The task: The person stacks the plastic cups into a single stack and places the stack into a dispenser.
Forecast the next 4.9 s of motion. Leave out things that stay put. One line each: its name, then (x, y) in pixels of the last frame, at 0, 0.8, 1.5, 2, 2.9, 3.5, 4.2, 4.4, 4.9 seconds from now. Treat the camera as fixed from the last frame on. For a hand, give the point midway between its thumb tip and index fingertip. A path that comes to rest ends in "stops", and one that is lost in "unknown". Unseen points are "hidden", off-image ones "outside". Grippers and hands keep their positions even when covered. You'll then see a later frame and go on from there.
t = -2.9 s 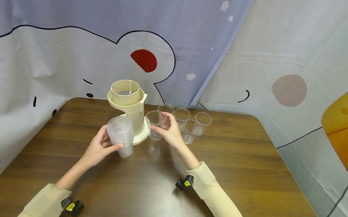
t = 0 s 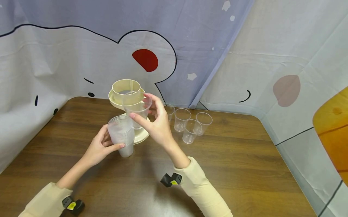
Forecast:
clear plastic cup: (138, 111) (132, 108) (127, 111) (124, 115) (122, 121) (121, 123) (121, 125) stops
right hand: (139, 104) (136, 106) (131, 109) (128, 112) (126, 116) (125, 118) (125, 119) stops

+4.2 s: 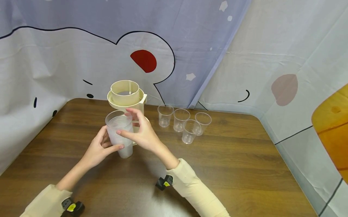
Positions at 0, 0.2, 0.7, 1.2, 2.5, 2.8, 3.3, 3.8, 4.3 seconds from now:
right hand: (123, 120) (123, 120) (123, 121) (122, 122) (128, 123) (132, 123) (144, 122) (158, 121) unknown

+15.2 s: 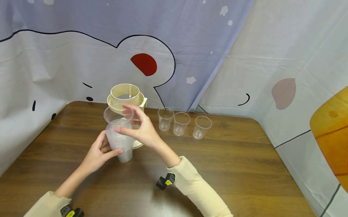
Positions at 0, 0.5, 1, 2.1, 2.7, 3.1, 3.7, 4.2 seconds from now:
clear plastic cup: (120, 122) (120, 125) (119, 127) (120, 131) (120, 131) (120, 132) (121, 132) hidden
right hand: (122, 117) (121, 120) (121, 123) (121, 125) (120, 126) (121, 126) (125, 124) unknown

